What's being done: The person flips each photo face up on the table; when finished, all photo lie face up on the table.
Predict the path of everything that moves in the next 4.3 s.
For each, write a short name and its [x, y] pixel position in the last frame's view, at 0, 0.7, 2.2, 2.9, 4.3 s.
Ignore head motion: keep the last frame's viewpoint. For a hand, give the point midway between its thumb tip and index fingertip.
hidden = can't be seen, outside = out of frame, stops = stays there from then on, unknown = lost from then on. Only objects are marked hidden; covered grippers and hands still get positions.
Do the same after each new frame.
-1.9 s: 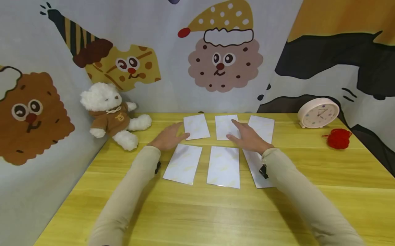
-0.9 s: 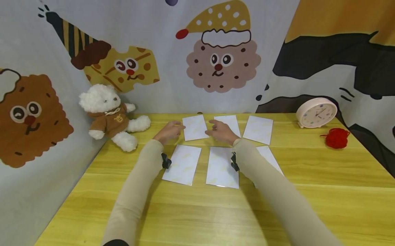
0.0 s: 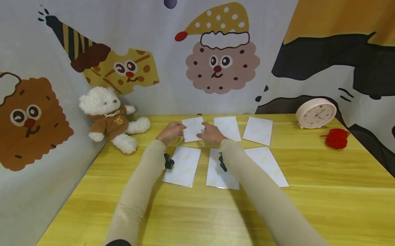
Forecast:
yellow ginkgo leaf photo: [194, 129] [194, 125] [186, 121] [191, 123] [195, 132]
left hand: [185, 127] [184, 120] [189, 121] [184, 117] [208, 122]
right hand: [201, 128] [192, 125] [196, 120] [205, 124] [228, 124]

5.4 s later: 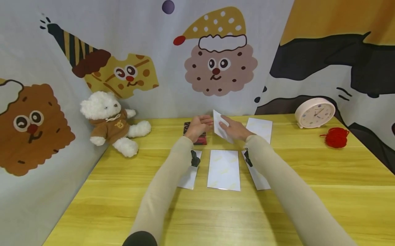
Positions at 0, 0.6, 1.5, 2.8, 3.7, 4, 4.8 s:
green monstera plant photo: [259, 131] [259, 131] [259, 131] [259, 131] [258, 132] [257, 131] [249, 127]
left hand: [212, 121] [218, 120] [212, 116] [213, 115] [240, 121] [248, 126] [247, 121]
right hand: [221, 119] [218, 118] [229, 118] [232, 128] [265, 124] [265, 129] [248, 119]

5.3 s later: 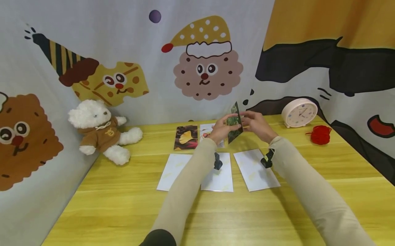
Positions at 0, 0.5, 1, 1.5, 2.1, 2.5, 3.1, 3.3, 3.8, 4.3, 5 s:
green monstera plant photo: [235, 123] [237, 121] [237, 125] [239, 132] stops
left hand: [241, 119] [231, 120] [229, 121] [230, 120] [189, 130] [168, 150] [164, 159] [166, 162] [167, 162] [166, 153] [182, 154]
right hand: [242, 116] [251, 118] [251, 124] [253, 123] [249, 130] [225, 138] [196, 159] [190, 166] [185, 170] [179, 162] [181, 153]

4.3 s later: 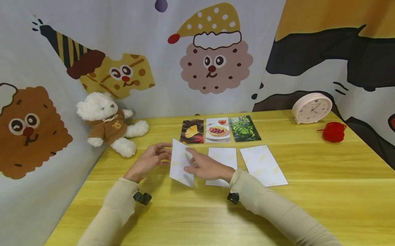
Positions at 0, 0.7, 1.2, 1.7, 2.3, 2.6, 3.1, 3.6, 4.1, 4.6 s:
sunflower photo: [182, 163] [185, 162] [187, 156] [187, 153] [183, 158] [185, 163] stops
left hand: [171, 148] [188, 149] [187, 149] [175, 146] [172, 145] [175, 150] [178, 149] [208, 165] [210, 159] [202, 150]
right hand: [185, 157] [186, 148] [197, 147] [203, 147] [199, 149] [200, 153] [207, 153] [228, 162] [231, 167] [219, 160]

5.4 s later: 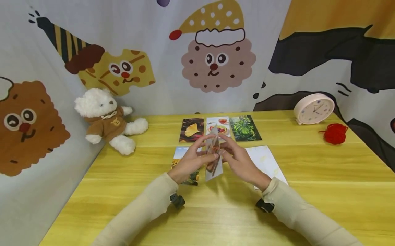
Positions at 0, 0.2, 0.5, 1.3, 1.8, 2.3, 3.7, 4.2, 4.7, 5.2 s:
croissant and coffee photo: [214, 155] [214, 153] [220, 157] [221, 162] stops
potted cactus photo: [264, 165] [264, 165] [264, 165] [264, 165] [264, 165] [264, 165] [251, 163] [254, 154] [257, 157] [255, 160]
left hand: [217, 145] [216, 146] [209, 149] [212, 154] [220, 152] [250, 163] [255, 152] [261, 154] [246, 153] [247, 154]
right hand: [220, 142] [224, 141] [230, 146] [232, 156] [243, 155] [269, 160] [254, 150] [266, 144] [273, 150] [270, 152]

